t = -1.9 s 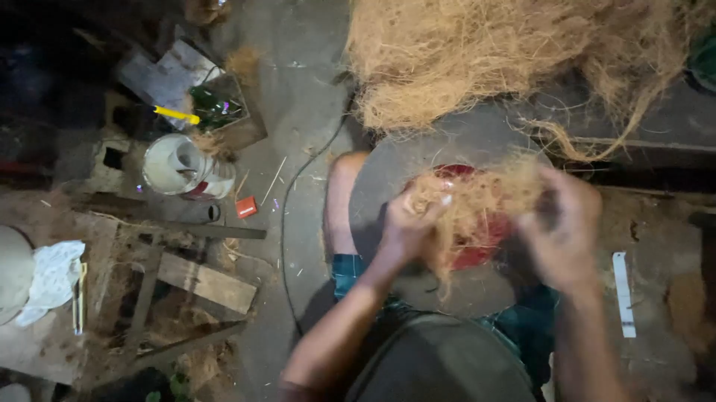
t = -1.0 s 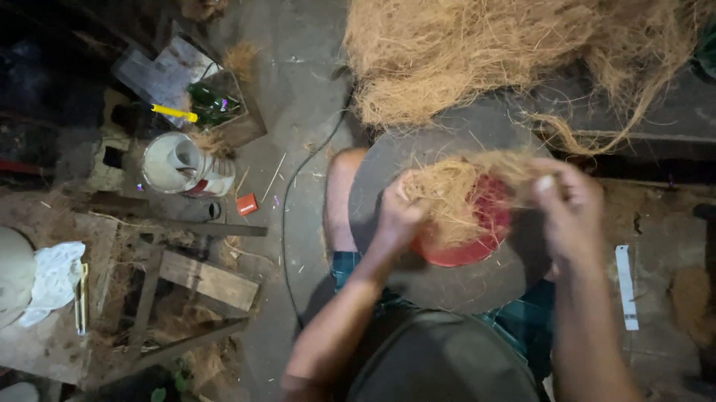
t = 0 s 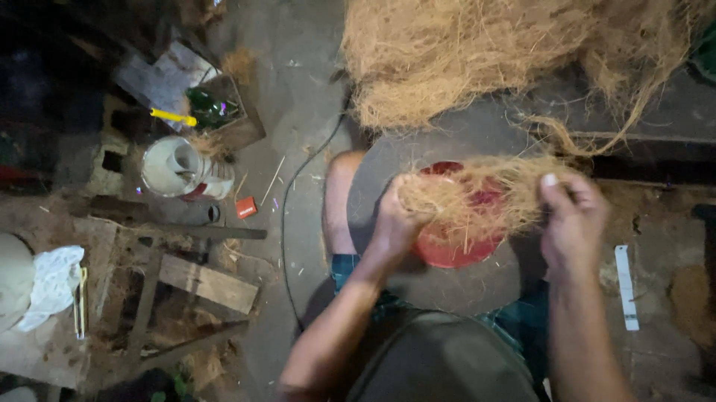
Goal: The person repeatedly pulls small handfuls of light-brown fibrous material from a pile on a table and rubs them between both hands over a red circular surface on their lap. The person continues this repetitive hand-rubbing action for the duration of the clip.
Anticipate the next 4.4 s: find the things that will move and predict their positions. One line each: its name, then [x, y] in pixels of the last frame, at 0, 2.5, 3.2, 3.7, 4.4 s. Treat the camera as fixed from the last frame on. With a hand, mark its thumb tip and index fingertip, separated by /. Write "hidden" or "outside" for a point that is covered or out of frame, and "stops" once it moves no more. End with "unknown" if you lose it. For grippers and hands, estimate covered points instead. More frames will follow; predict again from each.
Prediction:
handful of light-brown coconut fiber: hidden hidden [621, 40] [620, 93] [547, 224]
left hand: [441, 208]/[428, 184] [517, 98]/[509, 26] [526, 24]/outside [530, 25]/outside [527, 45]/outside

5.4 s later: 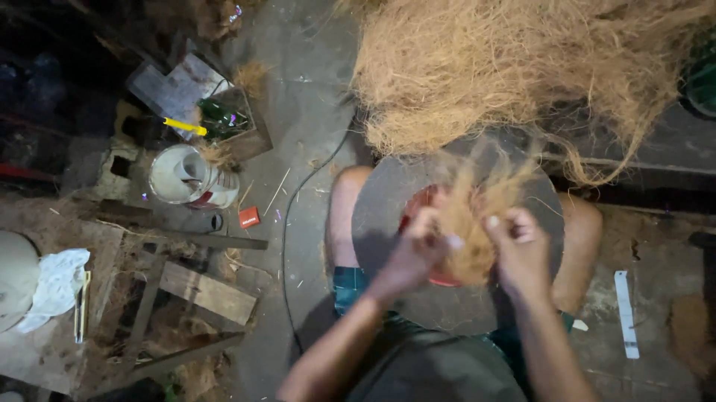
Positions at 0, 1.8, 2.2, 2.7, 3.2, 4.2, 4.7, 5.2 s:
handful of light-brown coconut fiber: [470, 223] [462, 254] [441, 223] [455, 231] [492, 218] [467, 237] [486, 220] [457, 228]
left hand: [453, 233]/[445, 221] [463, 251]/[460, 224] [425, 211]/[424, 193] [438, 203]/[443, 198] [424, 214]/[424, 216] [440, 229]/[437, 218] [500, 254]/[474, 198] [460, 233]/[434, 202]
right hand: [492, 214]/[498, 217] [643, 60]/[626, 31] [448, 222]/[457, 206] [466, 232]/[472, 211] [543, 210]/[546, 207] [476, 253]/[496, 213] [514, 216]/[509, 230] [515, 235]/[524, 218]

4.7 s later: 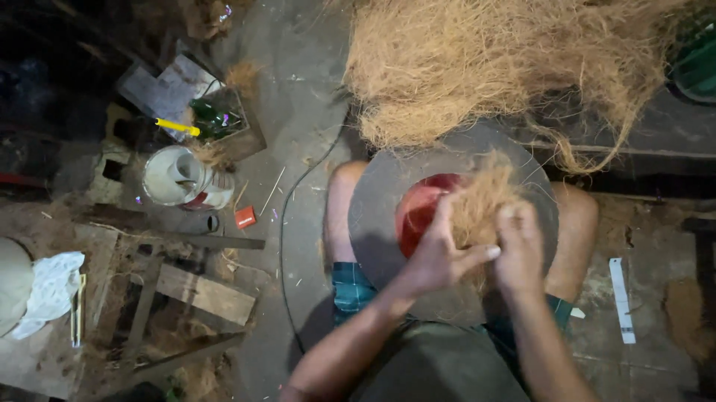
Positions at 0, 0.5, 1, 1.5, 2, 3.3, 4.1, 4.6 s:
handful of light-brown coconut fiber: [481, 210] [452, 219] [474, 222] [473, 233] [467, 234] [480, 225] [456, 238] [472, 219]
left hand: [495, 243]/[468, 188] [455, 223]/[429, 194] [468, 232]/[438, 192] [451, 234]/[440, 207] [438, 245]/[429, 209] [433, 220]/[409, 176] [432, 191]/[430, 188] [473, 225]/[461, 193]
right hand: [508, 206]/[503, 219] [510, 224]/[518, 207] [527, 203]/[532, 206] [569, 203]/[574, 210] [514, 214]/[514, 216] [492, 236]/[501, 208] [467, 234]/[467, 202] [505, 205]/[505, 202]

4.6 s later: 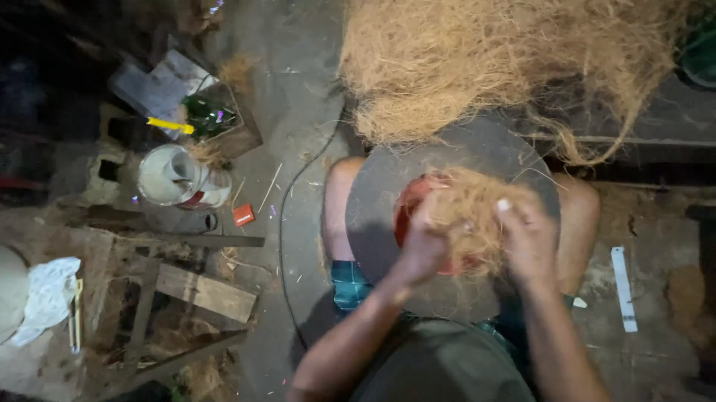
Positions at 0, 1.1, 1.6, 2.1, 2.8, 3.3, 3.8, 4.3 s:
handful of light-brown coconut fiber: [474, 218] [453, 247] [444, 278] [454, 267] [480, 216] [470, 202] [458, 223] [462, 211]
left hand: [475, 225]/[464, 192] [473, 249]/[463, 234] [437, 262]/[420, 272] [451, 256]/[453, 234] [427, 203]/[421, 189] [463, 222]/[450, 189] [448, 225]/[450, 215] [425, 190]/[432, 195]
right hand: [509, 203]/[509, 199] [476, 225]/[476, 216] [586, 164]/[570, 162] unknown

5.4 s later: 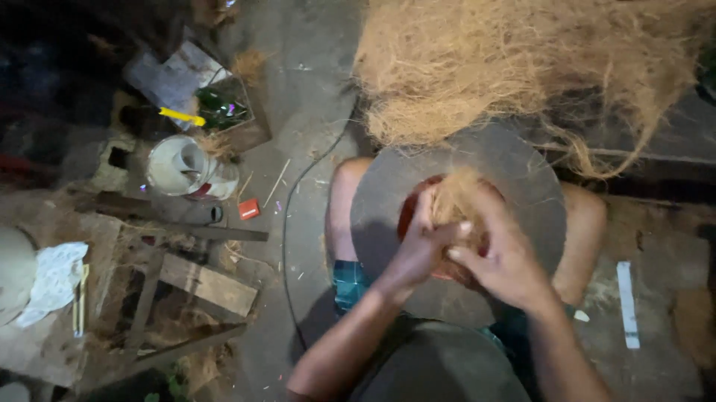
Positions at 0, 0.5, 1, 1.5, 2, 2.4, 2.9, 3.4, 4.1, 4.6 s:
handful of light-brown coconut fiber: [459, 210] [485, 229] [527, 194] [466, 236] hidden hidden hidden hidden hidden hidden
handful of light-brown coconut fiber: hidden hidden hidden hidden hidden hidden hidden [597, 84] [590, 84] [588, 259]
left hand: [464, 220]/[449, 183] [440, 211]/[437, 218] [447, 216]/[452, 192] [482, 231]/[454, 172] [450, 224]/[417, 173] [492, 210]/[462, 146] [514, 78]/outside [538, 40]/outside [532, 45]/outside [543, 77]/outside
right hand: [463, 243]/[481, 180] [534, 205]/[533, 196] [530, 199]/[565, 170] [486, 239]/[477, 210] unknown

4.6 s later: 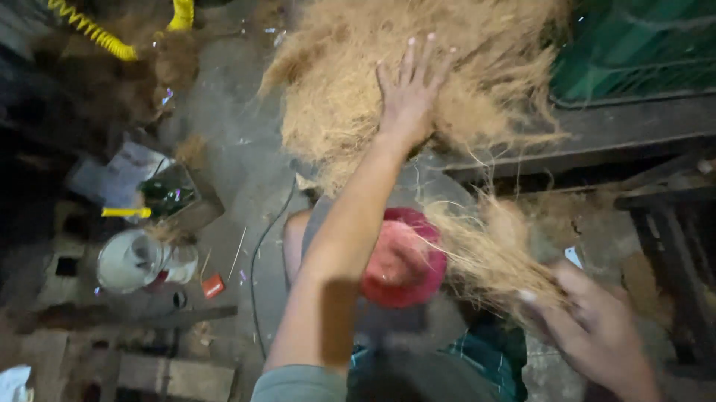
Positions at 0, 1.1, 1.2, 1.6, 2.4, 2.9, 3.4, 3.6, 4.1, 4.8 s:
handful of light-brown coconut fiber: [492, 259] [384, 254] [384, 259] [387, 259] [388, 250] [371, 255] [389, 250] [394, 231] [401, 234] [402, 257]
left hand: [425, 117]/[454, 46] [389, 251]/[378, 239] [370, 246]/[364, 232] [388, 262]/[382, 246] [361, 246]/[357, 260] [371, 238]/[363, 255] [380, 249]/[370, 234] [409, 262]/[387, 224] [375, 252]/[365, 231] [362, 252]/[371, 263]
right hand: [526, 292]/[532, 297] [407, 238]/[405, 236] [436, 231]/[434, 229] [398, 245]/[400, 227] [446, 231]/[444, 220] [443, 242]/[441, 233] [414, 248]/[419, 248] [418, 233]/[427, 207] [436, 231]/[457, 200] [404, 273]/[412, 271]

